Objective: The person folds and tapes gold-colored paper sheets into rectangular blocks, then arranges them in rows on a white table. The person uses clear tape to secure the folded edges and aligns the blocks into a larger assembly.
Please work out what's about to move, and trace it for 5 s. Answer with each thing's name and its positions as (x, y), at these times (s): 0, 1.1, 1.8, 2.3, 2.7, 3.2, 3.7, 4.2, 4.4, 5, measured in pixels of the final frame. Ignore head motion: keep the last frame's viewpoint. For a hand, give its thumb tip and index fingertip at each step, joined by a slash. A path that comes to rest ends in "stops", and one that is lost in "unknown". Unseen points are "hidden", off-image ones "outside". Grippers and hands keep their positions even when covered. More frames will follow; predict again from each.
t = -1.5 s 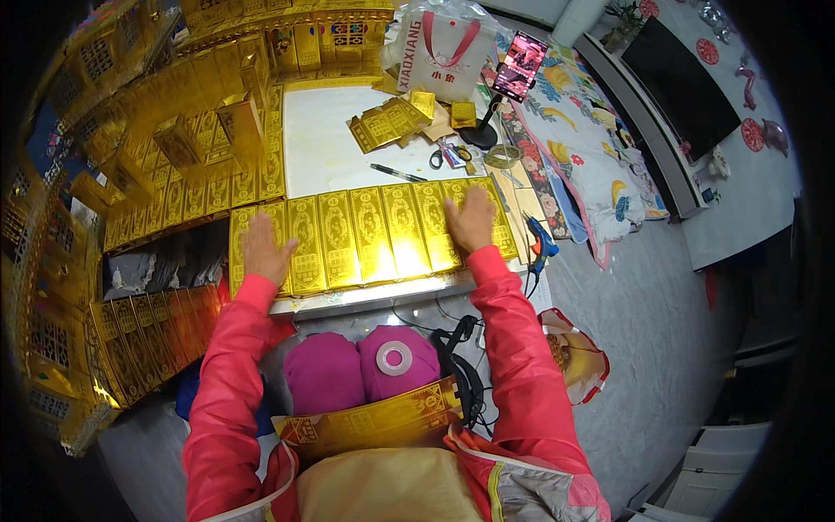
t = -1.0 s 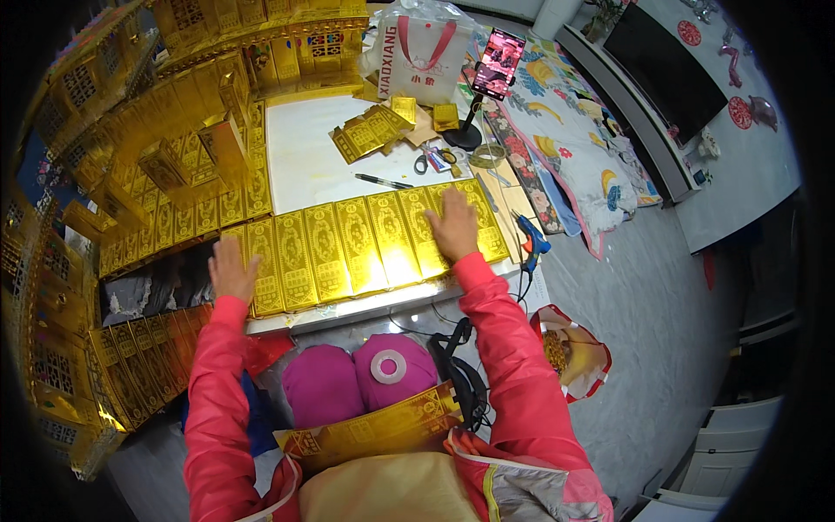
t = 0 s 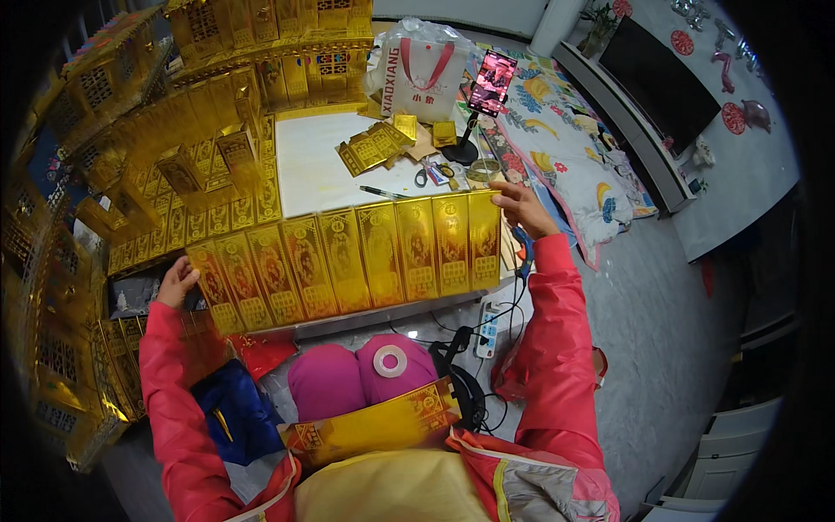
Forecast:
long panel of gold paper blocks: (344, 260) (360, 259) stops
roll of clear tape: (390, 361) (390, 361) (390, 361) (391, 353) (392, 355) (395, 362) (457, 368) (532, 370) (565, 369) (585, 514)
left hand: (195, 271)/(193, 257) (244, 323)/(234, 303) unknown
right hand: (494, 200)/(488, 190) (503, 271)/(496, 259) (428, 364)/(412, 352) (411, 384)/(386, 368) (406, 368)/(405, 345) (392, 378)/(395, 335) (497, 267)/(499, 259) (516, 271)/(526, 267) (539, 390)/(555, 393) outside

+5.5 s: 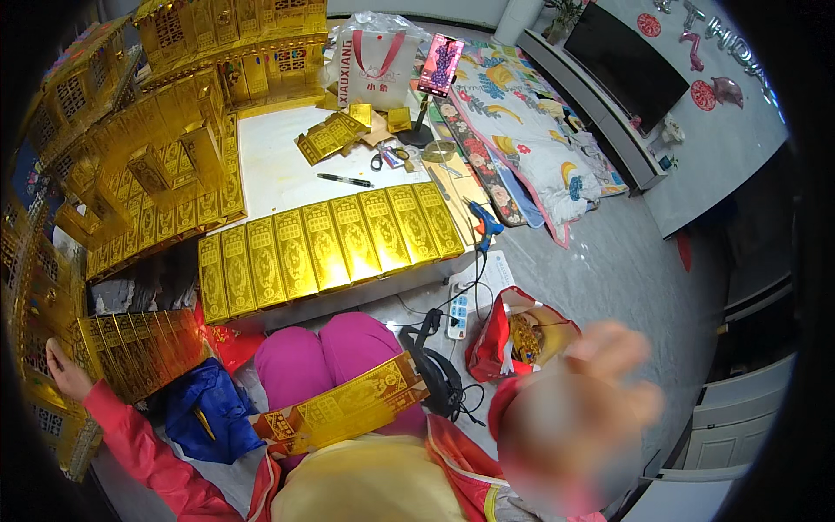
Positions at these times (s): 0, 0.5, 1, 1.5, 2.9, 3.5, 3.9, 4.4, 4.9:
roll of clear tape: (412, 394) (348, 343) stops
left hand: (49, 340)/(47, 337) (56, 337)/(53, 332) (66, 326)/(65, 320) (197, 295)/(195, 297) (240, 293)/(233, 266) (255, 324)/(257, 289) (243, 329)/(236, 292) (243, 325)/(242, 291) (305, 305)/(306, 278)
right hand: (491, 426)/(519, 426) (352, 376)/(344, 346) (491, 486)/(483, 490) (458, 236)/(464, 240) (437, 242)/(439, 226) (423, 271)/(404, 246) (369, 287)/(345, 268) (389, 280)/(369, 257) (391, 310)/(363, 289)

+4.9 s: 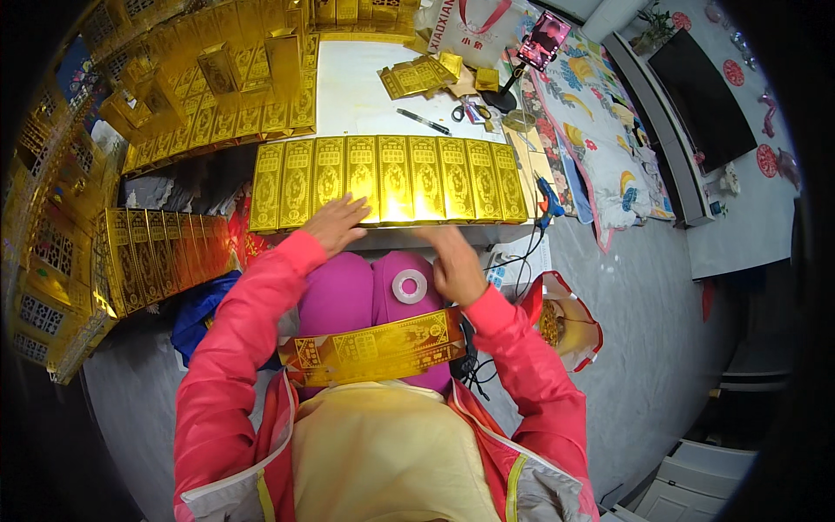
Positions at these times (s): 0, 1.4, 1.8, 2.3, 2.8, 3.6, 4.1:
roll of clear tape: (408, 286) hidden hidden (619, 436) (605, 368) (405, 286) (405, 286)
left hand: (356, 234)/(363, 208) (248, 207)/(245, 206) (195, 204)/(193, 202) (85, 216)/(83, 211) (87, 222)/(87, 215) (93, 216)/(92, 211) (118, 198)/(116, 196)
right hand: (447, 259)/(427, 230) (520, 209)/(529, 204) (541, 207)/(550, 205) (597, 494)/(581, 484) (605, 371)/(618, 374) (585, 450)/(560, 456) (529, 330)/(540, 323)

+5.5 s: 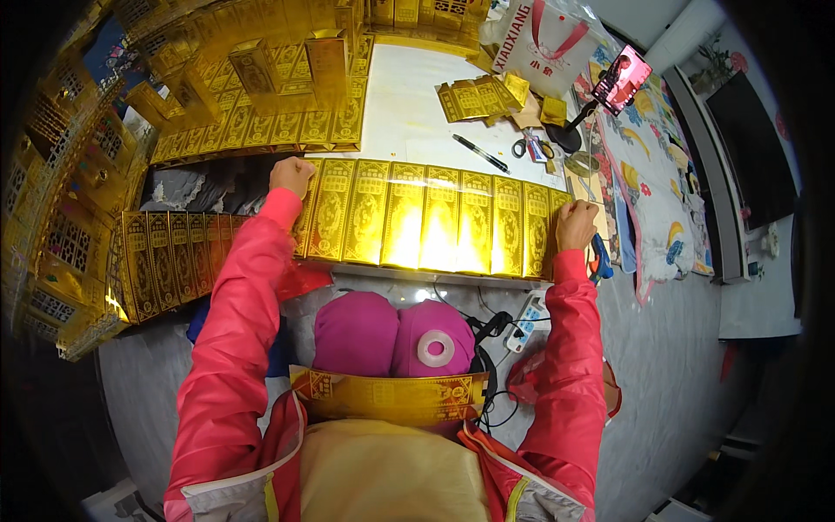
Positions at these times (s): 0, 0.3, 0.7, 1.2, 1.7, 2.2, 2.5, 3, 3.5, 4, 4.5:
gold paper structure with pillars: (254, 91) (254, 91) (254, 91) (254, 91) (254, 91) (250, 83) (250, 90) (256, 108) (256, 119) (254, 116) (269, 64)
left hand: (311, 165)/(306, 170) (311, 172)/(303, 174) (391, 187)/(392, 155) (336, 202)/(313, 169) (284, 176)/(267, 171) (263, 132)/(265, 146) (262, 145)/(266, 156) (297, 164)/(308, 170) (308, 179)/(320, 183) (292, 180)/(303, 180) (317, 163)/(323, 154)
right hand: (569, 204)/(573, 207) (566, 204)/(572, 206) (478, 202)/(482, 186) (523, 212)/(544, 202) (492, 207)/(506, 193) (494, 212)/(501, 197) (463, 205)/(470, 188) (472, 129)/(438, 151) (408, 110)/(400, 116) (424, 134)/(418, 126) (568, 206)/(550, 171)

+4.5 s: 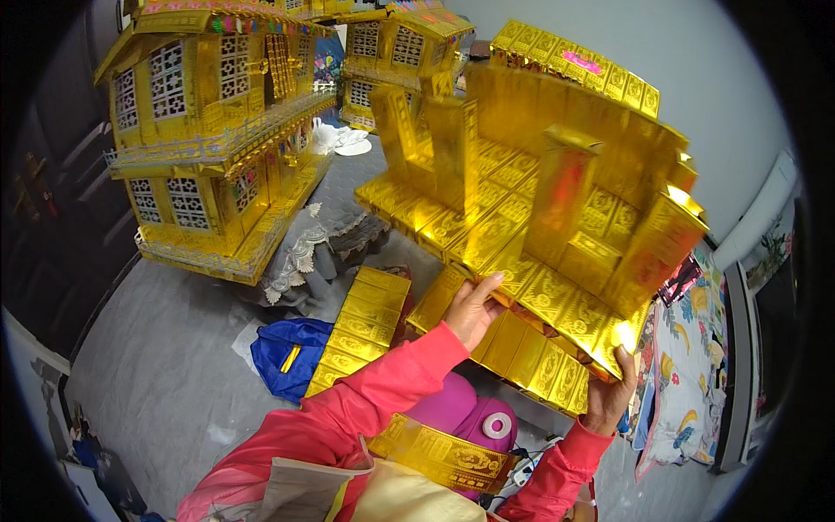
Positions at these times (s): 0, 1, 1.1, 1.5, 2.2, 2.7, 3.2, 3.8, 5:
long panel of gold paper blocks: (360, 329) (360, 329) (360, 329) (360, 329) (360, 329) (366, 349) (347, 336) (357, 253) (461, 201)
gold paper structure with pillars: (528, 215) (102, 377) (105, 404) (148, 397) (169, 381) (275, 300) stops
left hand: (496, 275)/(496, 271) (128, 405)/(133, 386) (149, 414)/(156, 400) (225, 417)/(237, 408) (248, 393)/(268, 385) (331, 410)/(333, 420) (304, 379)/(302, 383) (287, 307)/(262, 300) (335, 222)/(325, 207)
right hand: (620, 354)/(615, 332) (195, 405)/(185, 368) (167, 409)/(158, 383) (203, 398)/(210, 360) (230, 373)/(242, 346) (434, 449)/(441, 402) (546, 436)/(548, 420) (566, 376)/(566, 372) (569, 279)/(604, 281)

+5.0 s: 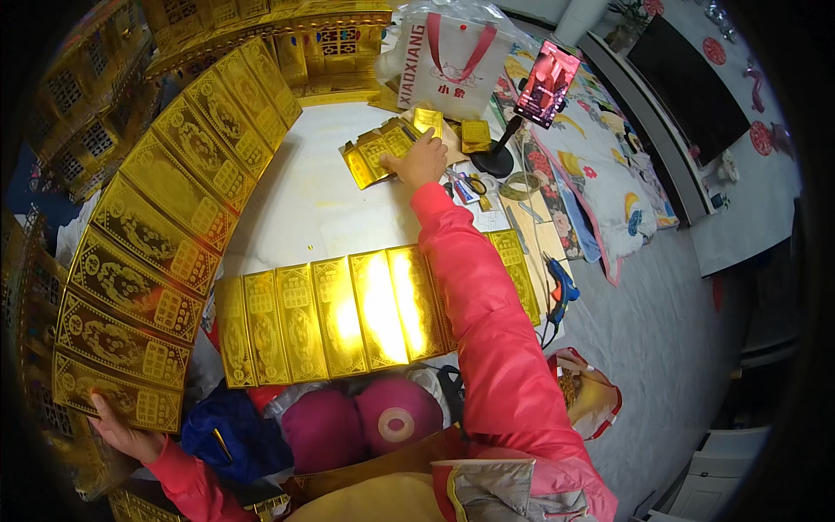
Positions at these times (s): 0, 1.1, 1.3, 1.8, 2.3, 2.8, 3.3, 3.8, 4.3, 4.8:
long panel of gold paper blocks: (365, 311) (365, 311) (365, 311) (365, 311) (374, 307) (368, 305) (338, 290) (331, 279) (328, 275) (333, 316)
long panel of gold paper blocks: (159, 222) (163, 229) (157, 238) (215, 203) (290, 182) (296, 190) (297, 190) (298, 189) (296, 188) (318, 219)
flat gold paper sheets: (381, 150) (487, 179) stops
black pen: hidden (426, 196) (440, 193) (460, 199) (519, 328) (532, 297) (494, 256) (431, 164) (438, 164) (472, 235)
left hand: (94, 397)/(85, 378) (99, 384)/(92, 361) (99, 390)/(92, 369) (103, 320)/(103, 300) (163, 213)/(176, 219) (183, 265)/(199, 271) (210, 320)/(199, 309) (191, 280)/(187, 279) stops
right hand: (386, 158)/(434, 131) (438, 201)/(441, 192) (454, 188)/(459, 191) (472, 211)/(479, 204) (515, 332)/(522, 327) (526, 302)/(537, 303) (485, 264)/(497, 258) (440, 177)/(438, 161) (438, 179)/(438, 170) (474, 248)/(473, 233)

